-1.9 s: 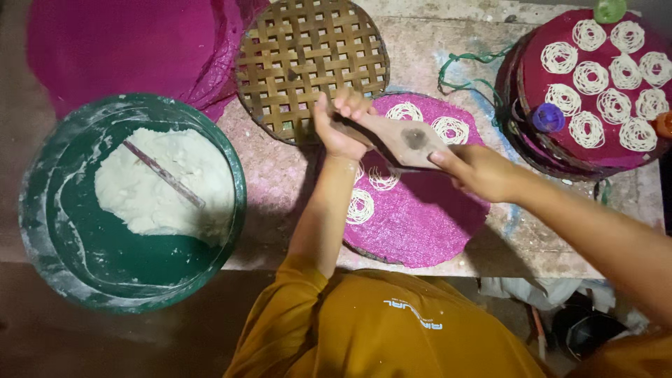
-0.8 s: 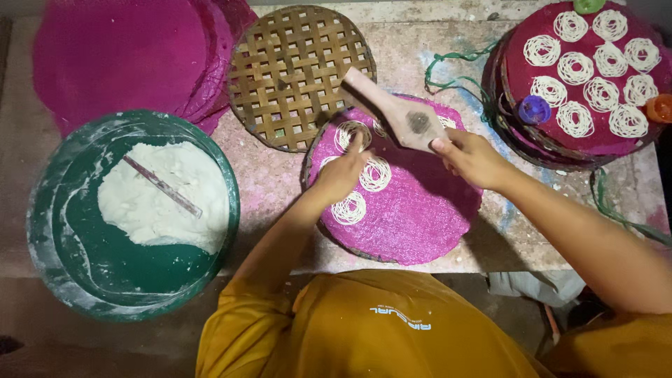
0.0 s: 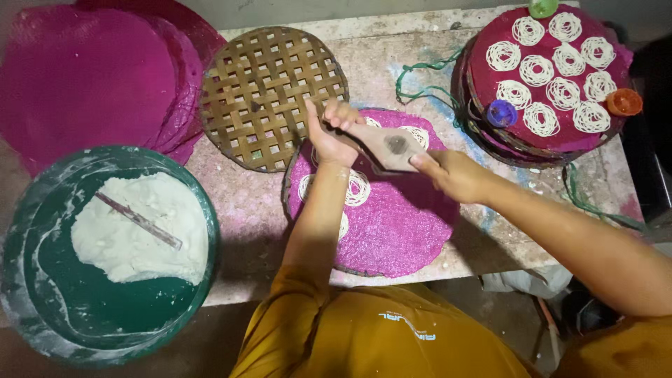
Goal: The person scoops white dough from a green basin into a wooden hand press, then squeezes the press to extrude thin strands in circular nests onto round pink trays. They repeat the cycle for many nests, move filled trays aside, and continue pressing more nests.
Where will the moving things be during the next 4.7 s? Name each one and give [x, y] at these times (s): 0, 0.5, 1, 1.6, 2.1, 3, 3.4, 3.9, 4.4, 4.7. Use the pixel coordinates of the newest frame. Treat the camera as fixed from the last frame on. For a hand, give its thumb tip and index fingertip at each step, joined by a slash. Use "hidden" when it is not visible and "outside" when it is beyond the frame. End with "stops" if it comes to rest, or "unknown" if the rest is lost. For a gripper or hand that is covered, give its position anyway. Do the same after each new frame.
wooden hand press: [390, 147] [393, 146] [401, 131] [433, 122] [497, 156] [217, 340] outside [75, 320] [56, 271] [50, 278]
left hand: [306, 102]/[328, 121] [310, 99]/[330, 119] [352, 106]/[373, 117] [357, 175]/[364, 147] [357, 165]/[355, 162] [239, 320]/[220, 281] outside/[192, 367] [69, 358]/[90, 335] [111, 269]/[105, 259] [92, 265]/[62, 262]
right hand: [417, 157]/[430, 176] [418, 153]/[431, 172] [426, 142]/[440, 155] [456, 144]/[455, 158] [531, 204]/[485, 205] [282, 330]/[286, 283] outside/[210, 369] [160, 234]/[131, 232] [67, 245]/[34, 238] [72, 232]/[41, 237]

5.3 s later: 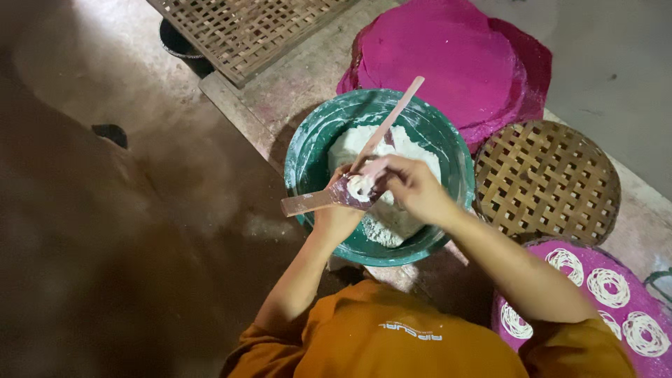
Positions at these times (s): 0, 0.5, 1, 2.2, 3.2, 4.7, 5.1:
wooden hand press: [355, 184] [320, 181] [317, 186] [355, 195] [320, 154] [351, 179] [331, 150]
thin wooden spatula: [391, 147] [394, 162] [378, 200] hidden [362, 189] hidden [366, 176]
left hand: [372, 191]/[363, 172] [336, 185]/[317, 163] [333, 189]/[314, 167] [381, 208]/[382, 182] [339, 162]/[333, 139] [370, 199]/[370, 158] [338, 169]/[330, 145]
right hand: [386, 179]/[367, 173] [394, 178]/[407, 168] [392, 205]/[398, 204] [407, 213]/[408, 206] [382, 211]/[368, 180] [386, 201]/[386, 195] [385, 198]/[375, 176]

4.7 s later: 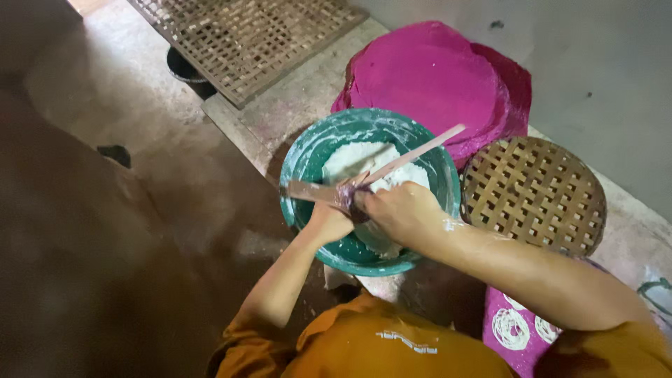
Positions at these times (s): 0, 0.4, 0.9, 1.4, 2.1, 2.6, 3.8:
wooden hand press: [350, 191] [332, 166] [385, 190] [501, 370] outside outside outside
thin wooden spatula: hidden [363, 187] [381, 199] [399, 211] stops
round pink tray: [546, 325] [546, 325] [546, 325] [546, 325] outside [540, 352] outside
left hand: [367, 209]/[366, 172] [338, 183]/[330, 161] [369, 218]/[378, 211] outside/[496, 363] [498, 347]/[496, 291] [460, 310]/[468, 273] [510, 263]/[521, 271]
right hand: [381, 209]/[381, 204] [381, 208]/[371, 188] [444, 187]/[459, 148] outside outside outside outside

